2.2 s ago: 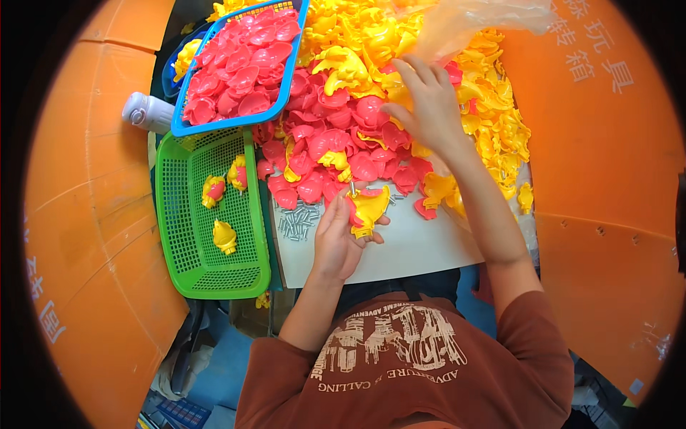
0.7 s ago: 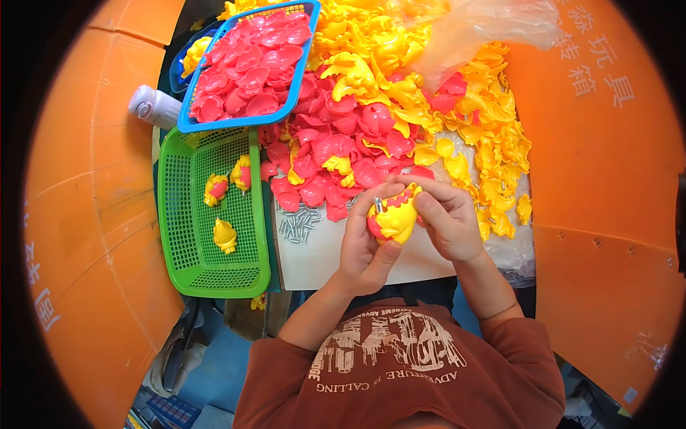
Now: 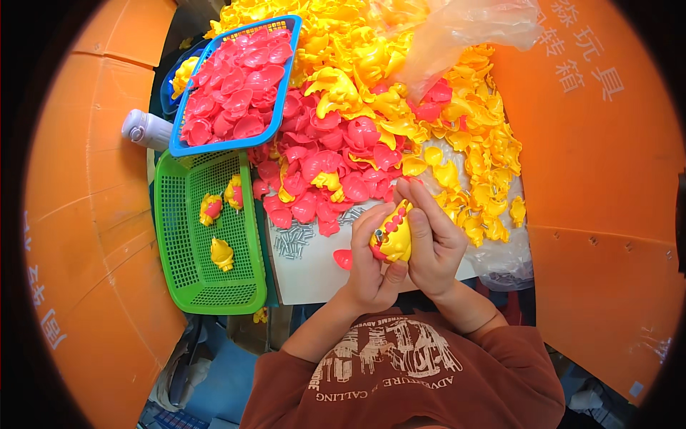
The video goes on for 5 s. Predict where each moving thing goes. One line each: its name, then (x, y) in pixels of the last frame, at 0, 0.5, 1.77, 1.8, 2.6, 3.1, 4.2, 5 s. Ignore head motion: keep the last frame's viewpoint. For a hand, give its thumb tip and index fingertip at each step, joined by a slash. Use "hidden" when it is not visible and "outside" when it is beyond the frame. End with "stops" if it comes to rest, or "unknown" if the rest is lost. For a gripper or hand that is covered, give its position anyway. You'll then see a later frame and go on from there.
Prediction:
yellow toy half with red belly and pin: (385, 231) (378, 232) (369, 227) (369, 227) (376, 230) (384, 223) (381, 202) (370, 198)
yellow toy shell half: (398, 239) (392, 239) (381, 232) (381, 233) (387, 234) (393, 233) (389, 202) (377, 187)
left hand: (407, 261)/(377, 211) (399, 268)/(371, 218) (366, 233)/(366, 198) (366, 233)/(368, 197) (370, 243)/(377, 201) (385, 245)/(374, 205) (394, 210)/(376, 175) (358, 190)/(376, 171)
right hand: (410, 213)/(402, 185) (421, 213)/(422, 185) (391, 253)/(388, 211) (391, 255)/(388, 210) (394, 265)/(390, 220) (411, 207)/(391, 194) (401, 162)/(380, 180) (387, 198)/(374, 172)

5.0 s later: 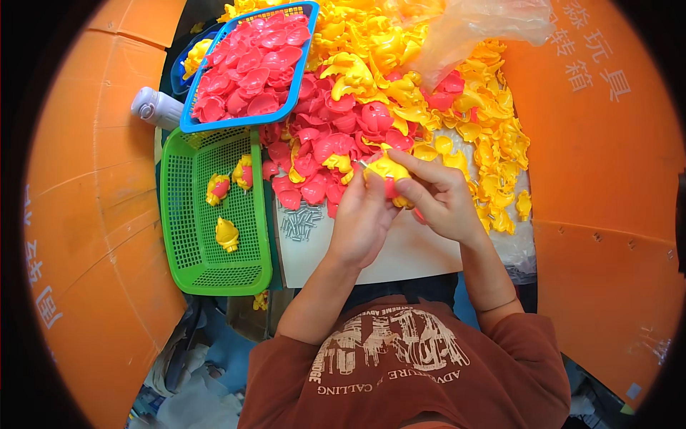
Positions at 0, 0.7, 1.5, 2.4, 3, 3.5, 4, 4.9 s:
yellow toy half with red belly and pin: (383, 180) (375, 176) (372, 175) (373, 188) (357, 208) (370, 229) (377, 229) (347, 203)
yellow toy shell half: (389, 169) (381, 170) (379, 169) (419, 174) (390, 221) (396, 228) (402, 236) (396, 229)
left hand: (372, 171)/(389, 154) (387, 194)/(366, 151) (379, 193)/(364, 149) (370, 187)/(372, 164) (333, 203)/(350, 190) (355, 219)/(365, 206) (368, 225)/(377, 207) (323, 204)/(335, 190)
right hand: (399, 181)/(387, 154) (397, 190)/(387, 156) (392, 198)/(392, 159) (426, 177)/(411, 150) (398, 232)/(389, 218) (396, 243)/(386, 233) (391, 216)/(391, 202) (409, 252)/(394, 222)

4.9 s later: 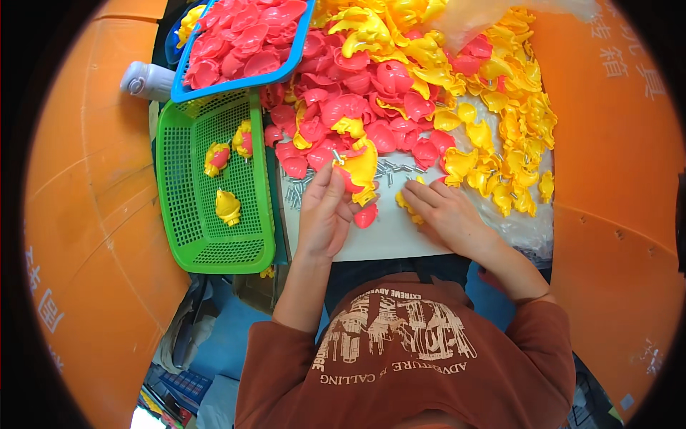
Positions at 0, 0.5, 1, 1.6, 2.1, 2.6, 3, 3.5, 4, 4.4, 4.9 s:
yellow toy half with red belly and pin: (359, 172) (388, 173) (392, 182) (393, 181) (399, 181) (399, 179) (399, 181) (393, 162) (339, 183) (202, 187) (202, 187)
yellow toy shell half: (412, 202) (411, 185) (404, 177) (406, 189) (410, 189) (409, 187) (408, 191) (400, 158) (340, 178) (202, 187) (202, 187)
yellow toy shell half: (459, 164) (459, 164) (459, 164) (459, 164) (459, 164) (459, 164) (459, 164) (459, 164) (459, 164) (460, 160) (367, 176)
left hand: (332, 173)/(346, 157) (376, 177)/(372, 150) (398, 199)/(382, 150) (405, 214)/(383, 157) (410, 204)/(390, 153) (390, 193)/(389, 153) (396, 193)/(396, 157) (392, 175)/(385, 149) (349, 195)/(333, 174) (355, 178)/(351, 151) (355, 167)/(360, 152)
right hand: (424, 227)/(410, 193) (417, 226)/(429, 155) (412, 214)/(415, 172) (424, 207)/(428, 162) (424, 165)/(402, 148) (423, 165)/(408, 134) (420, 164)/(406, 146) (416, 153)/(396, 169) (371, 175)/(367, 155) (465, 156)/(460, 143) (406, 184)/(406, 173)

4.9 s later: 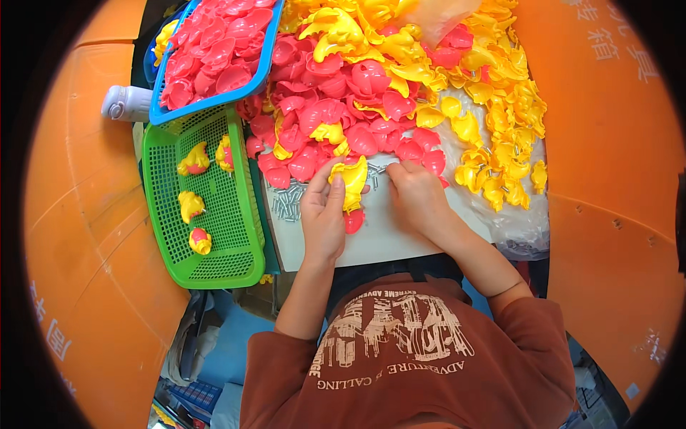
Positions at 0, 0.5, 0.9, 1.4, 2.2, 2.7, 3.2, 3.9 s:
yellow toy shell half: (350, 182) (382, 195) (382, 197) (393, 215) (375, 184) (383, 178) (371, 174) (384, 172)
small metal pin: hidden (384, 177) (391, 184) (390, 190) (358, 162) (368, 170) (350, 168) (366, 164)
red toy belly piece: hidden hidden hidden hidden (433, 191) (404, 179) (402, 192) (381, 183)
left hand: (338, 173)/(343, 157) (375, 180)/(379, 158) (373, 178)/(380, 159) (387, 200)/(397, 195) (344, 168)/(370, 158) (391, 183)/(382, 157) (375, 172)/(366, 155) (325, 171)/(378, 149)
right hand: (393, 185)/(393, 174) (398, 180)/(389, 169) (405, 180)/(397, 177) (392, 181)/(387, 179) (427, 194)/(433, 183) (404, 198)/(404, 176) (411, 200)/(403, 172) (393, 195)/(392, 189)

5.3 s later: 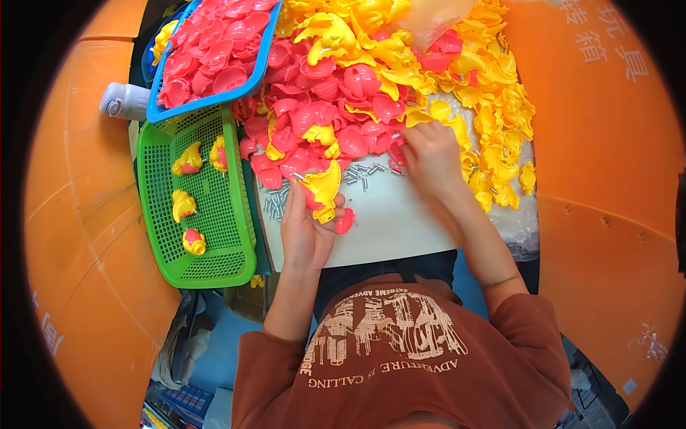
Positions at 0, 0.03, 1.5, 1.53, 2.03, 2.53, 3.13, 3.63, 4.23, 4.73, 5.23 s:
yellow toy shell half: (324, 190) (322, 190) (353, 197) (353, 196) (367, 201) (369, 203) (369, 197) (351, 189) (348, 179) (368, 169) (378, 173)
small metal pin: (299, 177) (297, 177) (331, 178) (331, 178) (351, 174) (350, 179) (354, 175) (330, 170) (323, 163) (344, 145) (352, 144)
red toy belly piece: (311, 199) (309, 199) (341, 207) (341, 207) (357, 210) (360, 214) (362, 206) (334, 192) (331, 184) (358, 171) (366, 170)
small red toy spine strip: hidden hidden hidden hidden (380, 182) (372, 182) (371, 178) (351, 169) (344, 160) hidden hidden
yellow toy shell half: hidden hidden hidden hidden hidden hidden hidden hidden (410, 81) (382, 156) (388, 162)
left hand: (287, 181)/(313, 168) (287, 182)/(312, 169) (325, 184)/(344, 176) (325, 184)/(345, 176) (344, 181)/(366, 172) (344, 187)/(368, 174) (348, 184)/(367, 168) (314, 176)/(341, 164) (315, 171)/(337, 156) (336, 155)/(355, 128) (342, 152)/(365, 129)
right hand: (402, 151)/(403, 130) (408, 147)/(409, 126) (400, 155)/(404, 153) (399, 155)/(403, 153) (382, 190)/(380, 177) (379, 189)/(381, 179) (378, 189)/(377, 180) (427, 120)/(431, 110) (417, 97)/(411, 79) (397, 175)/(396, 129) (394, 199)/(393, 150)

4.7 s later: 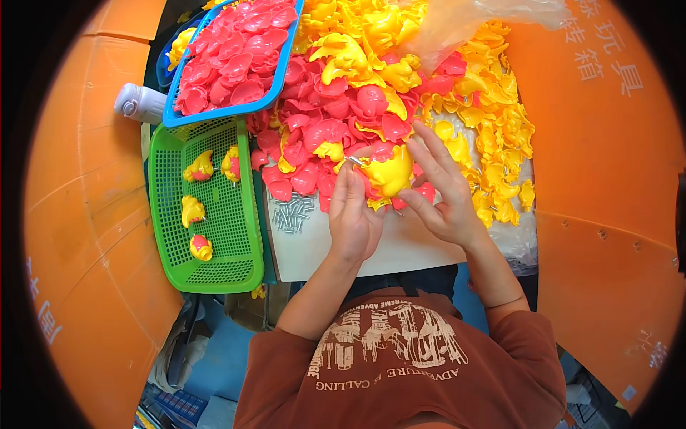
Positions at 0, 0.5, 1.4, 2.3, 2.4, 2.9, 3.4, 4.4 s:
yellow toy shell half: (377, 184) (386, 189) (376, 197) (383, 208) (389, 201) (383, 192) (390, 196) (388, 190)
small metal pin: (355, 161) (362, 160) (355, 165) (364, 173) (365, 174) (370, 178) (382, 192) (368, 186)
red toy belly piece: (368, 187) (375, 185) (368, 192) (376, 206) (380, 205) (376, 207) (373, 208) hidden
yellow toy shell half: (390, 173) (396, 179) (383, 187) (387, 208) (397, 197) (390, 199) (397, 205) (392, 201)
left hand: (348, 170)/(366, 146) (353, 168)/(375, 147) (345, 174)/(372, 152) (400, 204)/(388, 168) (404, 207)/(393, 168) (385, 201)/(383, 170) (402, 222)/(391, 178) (378, 213)/(381, 175)
right hand: (404, 191)/(404, 148) (400, 214)/(401, 167) (392, 228)/(393, 176) (389, 187)/(377, 169) (388, 182)/(379, 173) (414, 184)/(401, 163) (419, 184)/(410, 175) (409, 189)/(405, 175)

